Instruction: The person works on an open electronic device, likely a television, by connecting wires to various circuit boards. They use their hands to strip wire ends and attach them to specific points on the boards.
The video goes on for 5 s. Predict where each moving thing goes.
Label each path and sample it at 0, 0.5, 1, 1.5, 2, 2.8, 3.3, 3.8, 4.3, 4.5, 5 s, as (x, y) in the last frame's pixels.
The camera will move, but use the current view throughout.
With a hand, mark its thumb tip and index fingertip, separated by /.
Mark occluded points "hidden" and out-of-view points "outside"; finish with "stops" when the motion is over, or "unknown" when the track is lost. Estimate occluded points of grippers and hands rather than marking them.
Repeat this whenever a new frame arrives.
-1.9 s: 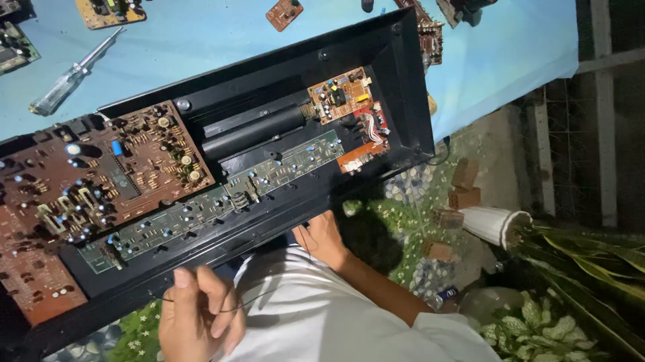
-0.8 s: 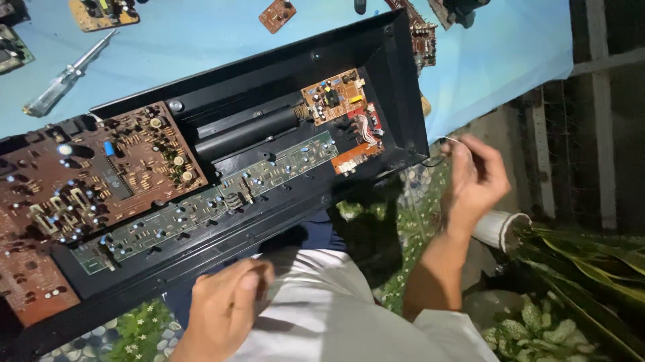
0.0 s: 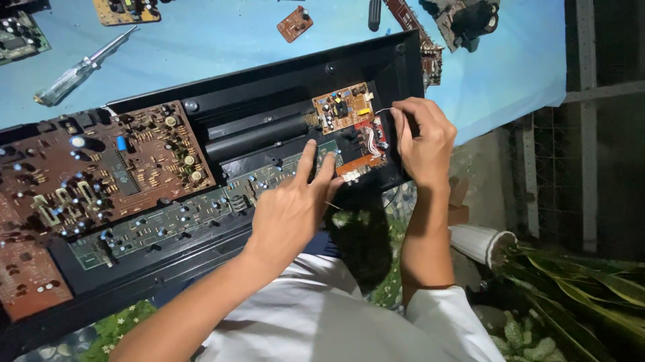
left hand: (338, 181)/(325, 152) (348, 172)/(344, 143) (349, 165)/(339, 142) (353, 162)/(341, 140) (352, 161)/(338, 142) (350, 156)/(336, 140) (348, 158)/(335, 143) (348, 158)/(337, 144) (349, 157)/(336, 145) (351, 157)/(338, 143) (352, 160)/(343, 145)
right hand: (395, 112)/(397, 106) (389, 106)/(390, 105) (389, 106)/(389, 107) (387, 106)/(387, 108) (391, 106)/(390, 107) (386, 109)/(386, 110) (379, 116)/(380, 117) stops

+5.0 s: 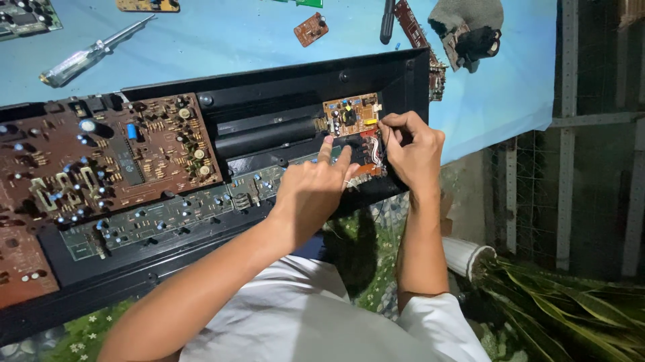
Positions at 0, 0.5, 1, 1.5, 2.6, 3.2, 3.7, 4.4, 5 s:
thin black wire: (383, 208) (380, 201) (371, 191) (344, 189) (286, 209) (256, 186) (245, 174) stops
left hand: (356, 167)/(347, 151) (357, 165)/(346, 150) (351, 164)/(341, 145) (276, 149)/(308, 191) (256, 213)/(255, 168) (156, 245)/(171, 247) (79, 257)/(108, 256) (97, 226)/(84, 197) (123, 214)/(106, 178)
right hand: (384, 124)/(384, 124) (381, 125)/(386, 122) (381, 127)/(380, 120) (374, 174)/(374, 153) (258, 140)/(254, 139) (222, 112)/(221, 118) (214, 112)/(214, 116) stops

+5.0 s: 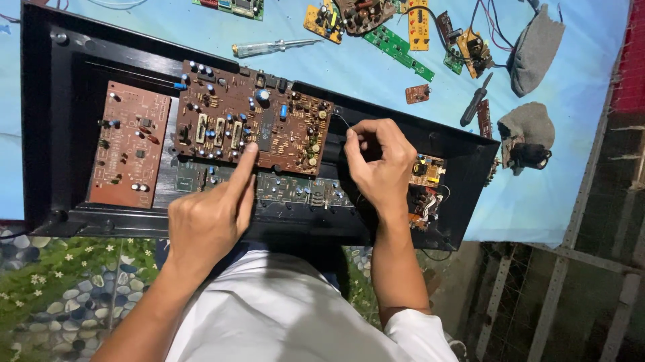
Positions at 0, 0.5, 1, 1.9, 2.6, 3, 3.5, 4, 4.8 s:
left hand: (245, 175)/(253, 142) (264, 167)/(261, 135) (265, 168)/(263, 134) (262, 170)/(263, 138) (264, 171)/(261, 137) (265, 170)/(264, 136) (263, 168)/(262, 137) (264, 169)/(263, 139) (266, 171)/(268, 142)
right hand: (352, 130)/(351, 133) (335, 122)/(336, 122) (335, 118)/(334, 123) (335, 119)/(332, 120) (335, 117)/(333, 121) (334, 115)/(331, 119) (332, 120)/(330, 122) (333, 115)/(331, 119) (333, 118)/(329, 113)

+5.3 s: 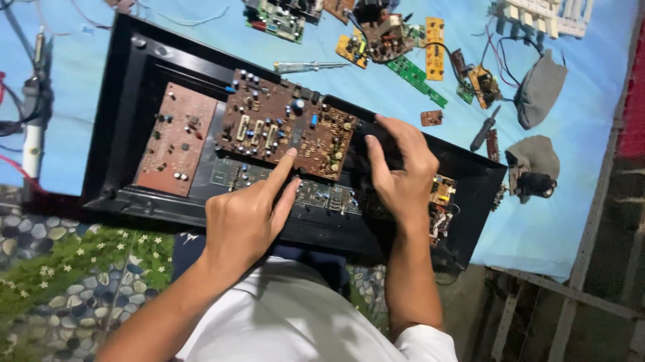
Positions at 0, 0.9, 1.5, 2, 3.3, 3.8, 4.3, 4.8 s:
thin black wire: (367, 201) (367, 201) (367, 201) (367, 201) (359, 229) (375, 196) (384, 168) (381, 178)
thin white wire: (184, 23) (179, 12) (264, 147) (339, 268) (337, 274) stops
left hand: (295, 183)/(299, 156) (135, 204)/(130, 185) (173, 195)/(102, 148) (304, 282)/(325, 265) (328, 281)/(330, 278) stops
right hand: (370, 136)/(376, 119) (201, 13)/(198, 7) (267, 137)/(257, 125) (376, 272)/(380, 270) (435, 261)/(442, 245) (478, 196)/(482, 193) (468, 166)/(476, 164) (452, 168)/(458, 165)

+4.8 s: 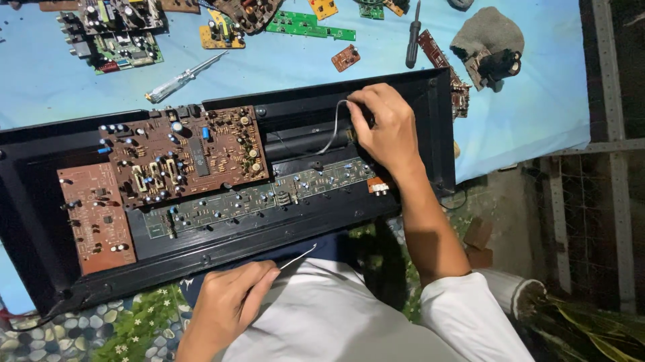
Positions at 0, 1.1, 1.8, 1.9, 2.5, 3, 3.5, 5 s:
thin black wire: (332, 139) (317, 173) (323, 194) (322, 200) (345, 172) (327, 197) (335, 209) (333, 211)
thin white wire: (284, 265) (283, 268) (284, 269) (285, 269) (281, 272) (285, 273) (298, 273) (296, 277)
left hand: (272, 277)/(273, 276) (270, 280)/(273, 276) (271, 282)/(272, 277) (272, 281)/(273, 277) (270, 285)/(270, 281) (273, 284)/(275, 280) (288, 283)/(288, 281) (285, 286)/(284, 285)
right hand: (352, 104)/(354, 98) (346, 135)/(336, 123) (331, 170)/(333, 144) (331, 179)/(329, 156) (355, 106)/(358, 97) (391, 164)/(389, 122) (394, 183)/(391, 171) (408, 172)/(421, 157)

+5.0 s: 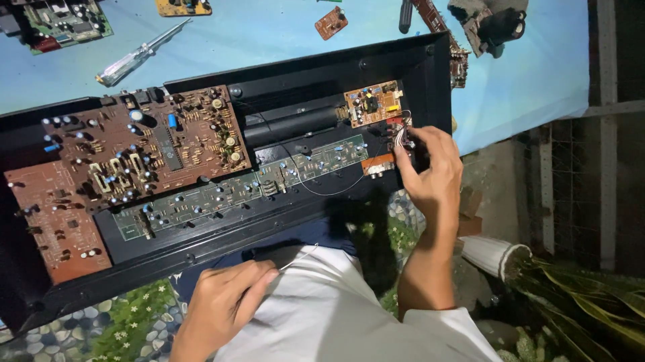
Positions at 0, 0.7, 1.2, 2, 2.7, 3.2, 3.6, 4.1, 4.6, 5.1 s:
thin white wire: (283, 267) (283, 267) (289, 264) (294, 259) (320, 216) (317, 209) (308, 214) (276, 241) (270, 245) (259, 251)
left hand: (271, 277)/(271, 277) (270, 277)/(271, 275) (278, 275)/(278, 272) (276, 280)/(277, 278) (250, 260)/(244, 231) (232, 245)/(229, 239) (236, 245)/(228, 234) (233, 251)/(233, 242) (243, 266)/(248, 255) (226, 270)/(227, 260)
right hand: (399, 149)/(413, 133) (394, 164)/(414, 134) (344, 247)/(343, 223) (324, 259)/(319, 252) (325, 220)/(328, 222) (323, 213)/(325, 216) (314, 217)/(315, 217) (289, 238)/(290, 237) (286, 234)/(287, 233) (274, 243)/(280, 245)

